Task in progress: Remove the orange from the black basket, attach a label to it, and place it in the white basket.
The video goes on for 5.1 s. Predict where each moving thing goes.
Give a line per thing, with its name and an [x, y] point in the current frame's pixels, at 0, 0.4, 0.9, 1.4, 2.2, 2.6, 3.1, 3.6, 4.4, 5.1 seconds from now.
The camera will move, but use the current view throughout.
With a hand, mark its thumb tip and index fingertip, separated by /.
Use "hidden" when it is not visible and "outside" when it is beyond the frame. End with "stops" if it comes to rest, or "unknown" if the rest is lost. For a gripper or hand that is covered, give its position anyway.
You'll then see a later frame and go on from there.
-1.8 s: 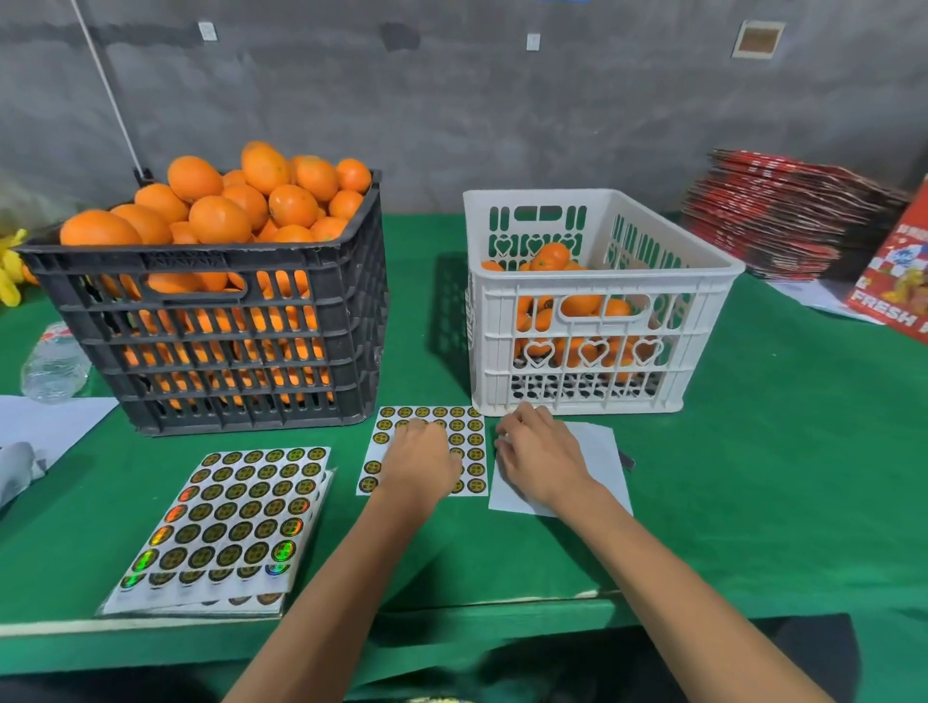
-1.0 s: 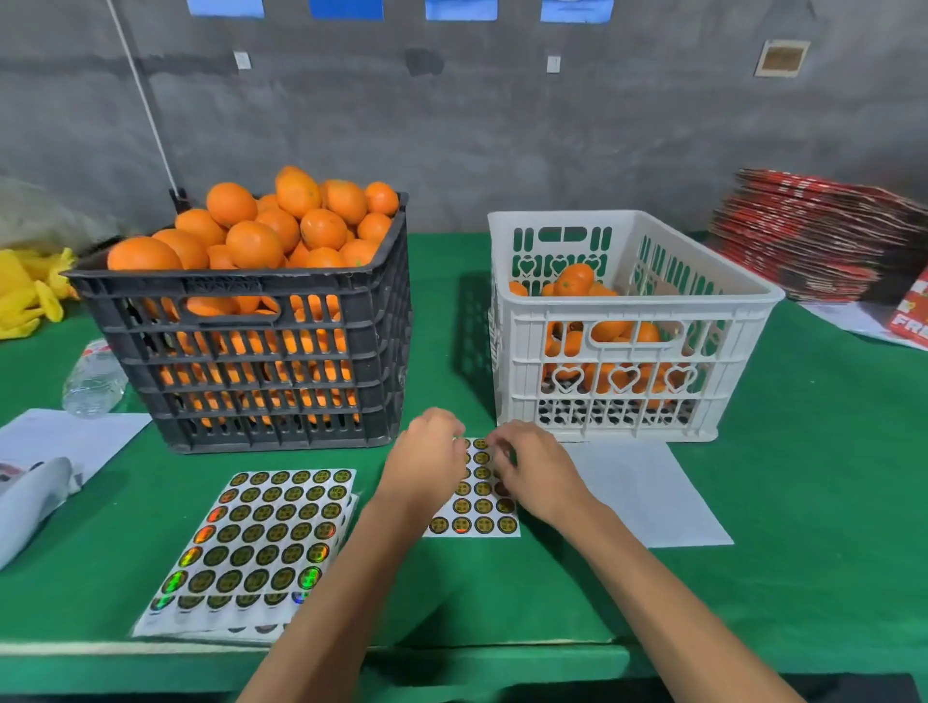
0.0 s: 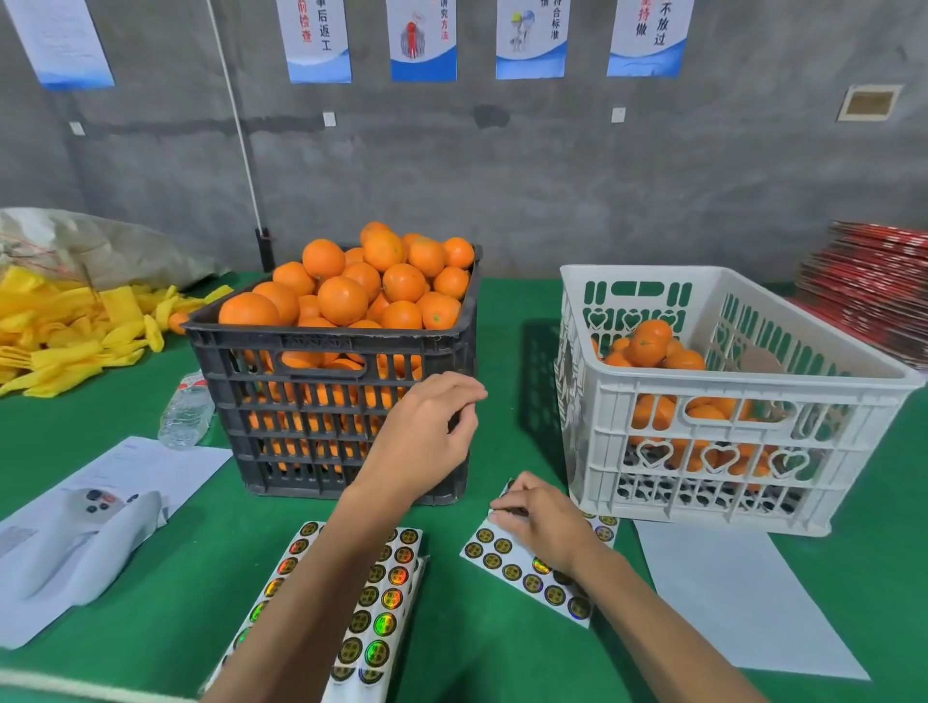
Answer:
partly used sticker sheet: [539, 554] [537, 552] [535, 554] [536, 555] [516, 463] stops
orange: [342, 300] [342, 300] [342, 300] [342, 300] [342, 300] [354, 276] [396, 264] [456, 274] [506, 273] [633, 365]
round holographic sticker: hidden hidden hidden hidden [493, 318] [492, 274] [463, 271] [500, 239] hidden hidden
left hand: [466, 404]/[481, 392] [471, 418]/[485, 404] [477, 511]/[462, 511] [481, 537]/[476, 550] [466, 314]/[469, 310] [364, 282]/[333, 253] [417, 281]/[393, 240] [481, 290]/[457, 243] [459, 262]/[458, 224] [440, 328]/[422, 317]
right hand: [489, 514]/[489, 503] [500, 506]/[495, 513] [495, 513]/[498, 511] [501, 507]/[499, 512] [507, 311]/[493, 315] [502, 271]/[490, 268] [477, 259]/[476, 247] [512, 234]/[509, 230] [503, 271]/[496, 283] [517, 326]/[520, 316]

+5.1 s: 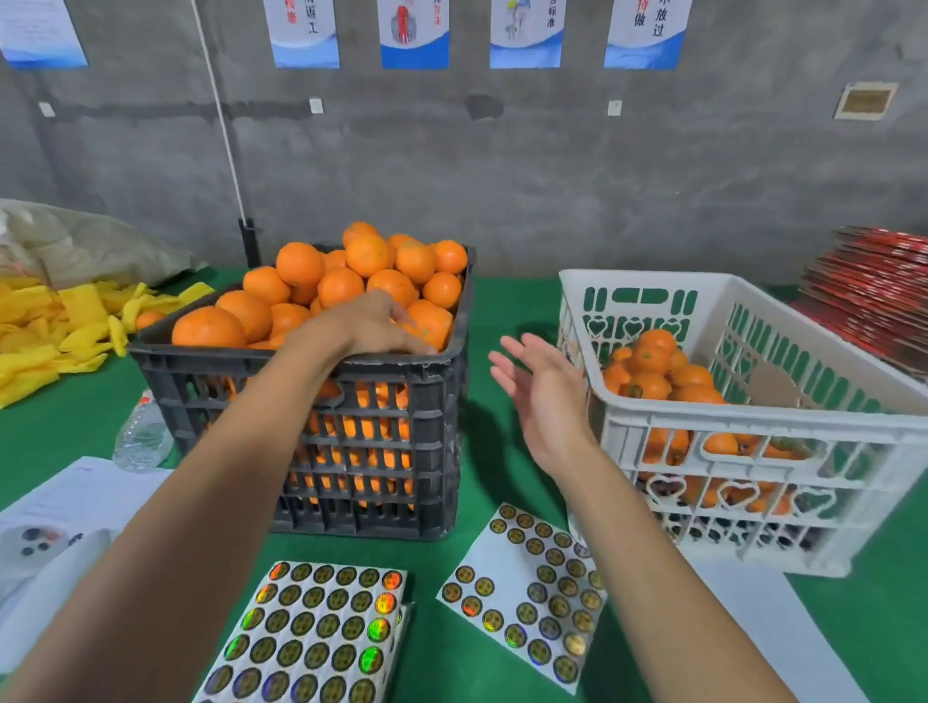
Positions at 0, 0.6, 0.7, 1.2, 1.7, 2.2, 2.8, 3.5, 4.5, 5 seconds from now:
partly used sticker sheet: [529, 591] [537, 602] [535, 599] [532, 602] [504, 550] [504, 550] [504, 550] [516, 593] [515, 590] [514, 583]
orange: [425, 323] [433, 331] [433, 331] [431, 329] [412, 298] [459, 272] hidden hidden hidden hidden
round holographic sticker: hidden hidden hidden [508, 521] [431, 279] hidden hidden hidden hidden hidden
left hand: [432, 350]/[412, 336] [444, 352]/[436, 347] [444, 351]/[435, 346] [445, 352]/[434, 341] [438, 332]/[434, 284] [417, 310]/[426, 253] [431, 358]/[438, 298] [425, 328]/[423, 304] [436, 349]/[417, 308] [438, 351]/[419, 311]
right hand: [519, 350]/[522, 337] [491, 545]/[498, 525] [495, 542]/[498, 526] [509, 522]/[508, 536] [439, 279]/[439, 278] [447, 284]/[477, 274] [546, 310]/[554, 302] [513, 509]/[510, 512] [494, 517]/[508, 507] [508, 505]/[509, 523]

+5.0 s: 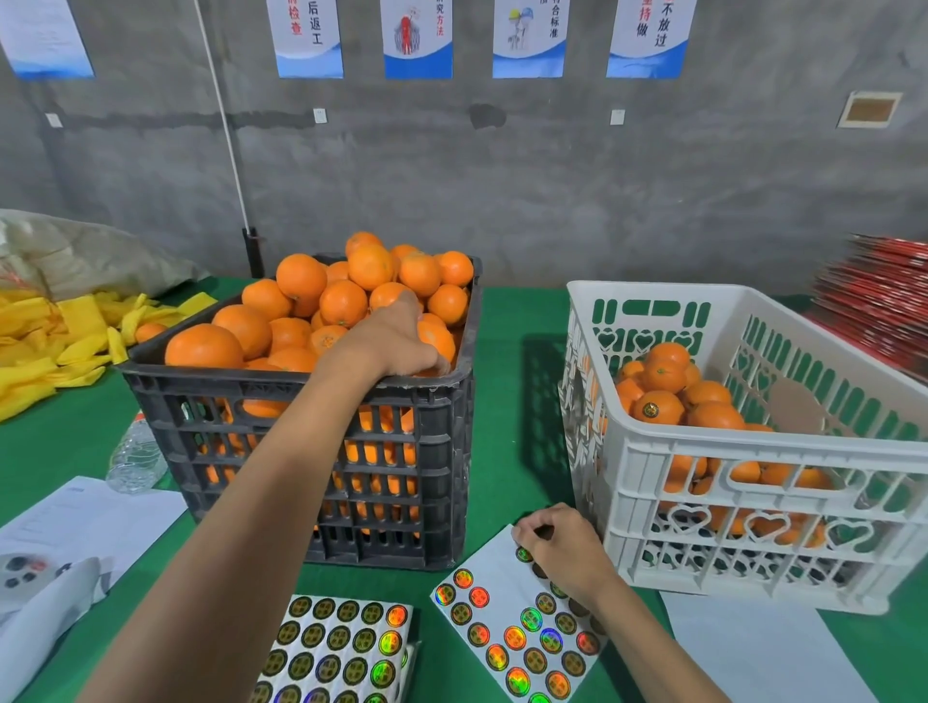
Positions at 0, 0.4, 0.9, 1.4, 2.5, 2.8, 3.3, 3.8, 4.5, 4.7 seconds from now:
partly used sticker sheet: [522, 616] [521, 615] [516, 598] [516, 598] [516, 598] [522, 634] stops
orange: [432, 341] [432, 341] [438, 303] [450, 272] hidden hidden hidden hidden hidden hidden
round holographic sticker: hidden [521, 528] [503, 322] hidden hidden hidden hidden hidden hidden hidden
left hand: [441, 365]/[421, 323] [443, 363]/[420, 320] [466, 325]/[425, 281] [450, 303]/[442, 245] [438, 386]/[406, 367] [443, 386]/[410, 364] [438, 386]/[410, 361] [445, 390]/[419, 367] [445, 373]/[421, 344] [448, 373]/[423, 343]
right hand: [514, 527]/[515, 546] [526, 525]/[520, 539] [517, 319]/[513, 327] [443, 290]/[466, 274] [510, 507]/[504, 512] [509, 569]/[520, 550] [508, 564]/[523, 556] [508, 557]/[526, 565] [513, 551]/[523, 556] [508, 551]/[523, 556]

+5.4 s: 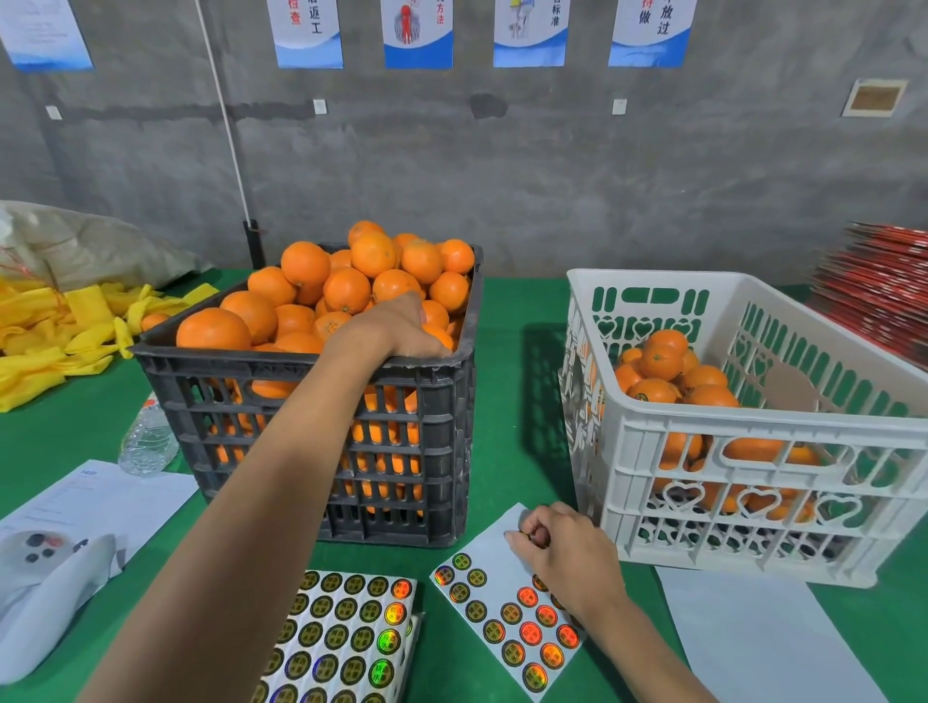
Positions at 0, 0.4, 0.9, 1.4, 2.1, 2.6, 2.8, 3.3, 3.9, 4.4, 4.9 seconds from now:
partly used sticker sheet: [516, 599] [516, 599] [516, 601] [516, 602] [516, 601] [511, 593] [512, 590] [487, 527] stops
orange: [435, 339] [436, 339] [434, 338] [436, 336] [436, 335] [435, 335] [436, 335] [433, 298] [436, 253] [585, 282] hidden
round holographic sticker: hidden hidden hidden [521, 538] [522, 536] [519, 530] [508, 472] [474, 285] [455, 248] hidden hidden
left hand: [450, 354]/[425, 326] [446, 353]/[425, 325] [445, 354]/[425, 322] [448, 354]/[426, 325] [444, 351]/[426, 327] [446, 352]/[426, 324] [446, 353]/[426, 324] [462, 323]/[421, 275] [466, 280]/[426, 226] [412, 271]/[390, 236] [307, 273]/[311, 240]
right hand: [507, 529]/[525, 539] [512, 531]/[528, 546] [515, 530]/[528, 547] [525, 535]/[514, 522] [522, 535]/[519, 525] [516, 527]/[516, 526] [519, 529]/[524, 538] [499, 275]/[468, 282] [448, 253]/[481, 236] [592, 251]/[554, 288] [542, 295]/[544, 290]

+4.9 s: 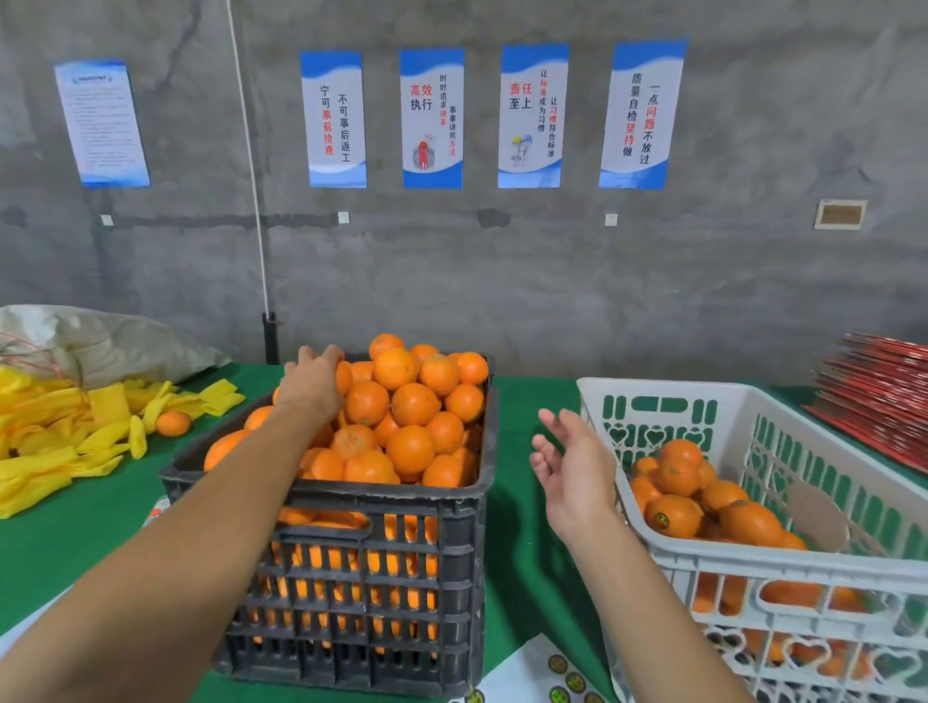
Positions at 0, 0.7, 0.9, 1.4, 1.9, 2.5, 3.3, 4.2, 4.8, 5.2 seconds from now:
partly used sticker sheet: [539, 678] [539, 678] outside outside outside outside outside outside outside outside
orange: [336, 377] [439, 438] [446, 438] [443, 439] [443, 440] [443, 440] [443, 440] [444, 440] [445, 439] [443, 419]
round holographic sticker: hidden hidden hidden hidden hidden hidden hidden [537, 667] [537, 560] hidden
left hand: [331, 388]/[338, 356] [451, 452]/[427, 418] [457, 462]/[437, 427] [454, 460]/[431, 422] [454, 456]/[430, 419] [455, 455]/[429, 414] [456, 455]/[428, 414] [457, 453]/[430, 414] [467, 450]/[432, 409] [460, 422]/[440, 392]
right hand: [559, 417]/[559, 411] [550, 596]/[543, 574] [547, 656]/[569, 658] [529, 653]/[549, 656] [537, 649]/[544, 639] [539, 649]/[546, 643] [530, 647]/[542, 658] [549, 645]/[548, 670] [548, 560]/[542, 571] [464, 409]/[469, 421]

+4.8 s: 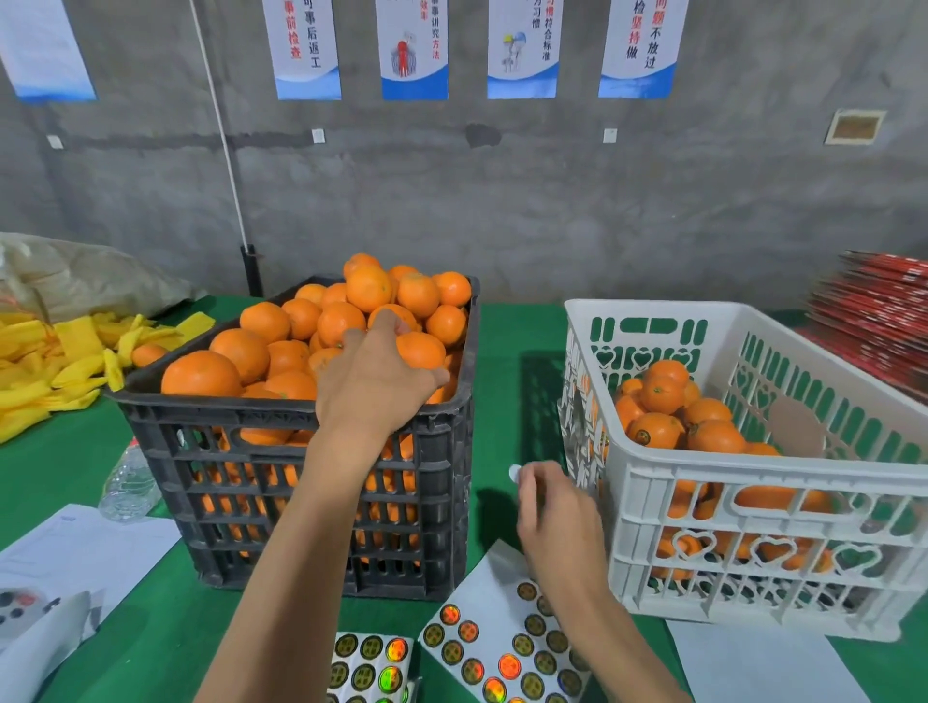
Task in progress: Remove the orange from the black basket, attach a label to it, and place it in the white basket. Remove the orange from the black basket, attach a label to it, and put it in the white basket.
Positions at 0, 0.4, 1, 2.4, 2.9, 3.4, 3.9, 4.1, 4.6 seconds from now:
partly used sticker sheet: [506, 632] [506, 632] [506, 632] [506, 632] [506, 632] [506, 632] [524, 659] stops
orange: [419, 355] [415, 333] [470, 305] hidden hidden hidden hidden hidden hidden
orange: [202, 375] [202, 375] [202, 375] [203, 351] [482, 342] [545, 520] [497, 579] stops
left hand: [443, 366]/[406, 325] [434, 336]/[411, 305] [455, 340]/[462, 274] [236, 365]/[216, 331] [507, 353]/[484, 292] [573, 534]/[546, 471] [511, 577]/[494, 540] [510, 579]/[494, 545] [506, 567]/[494, 539]
right hand: [527, 473]/[520, 483] [436, 320]/[443, 334] [457, 306]/[452, 316] [314, 320]/[325, 282] [528, 358]/[513, 313] [540, 551]/[519, 539] [514, 594]/[522, 569] [527, 586]/[520, 586] [524, 560]/[508, 552]

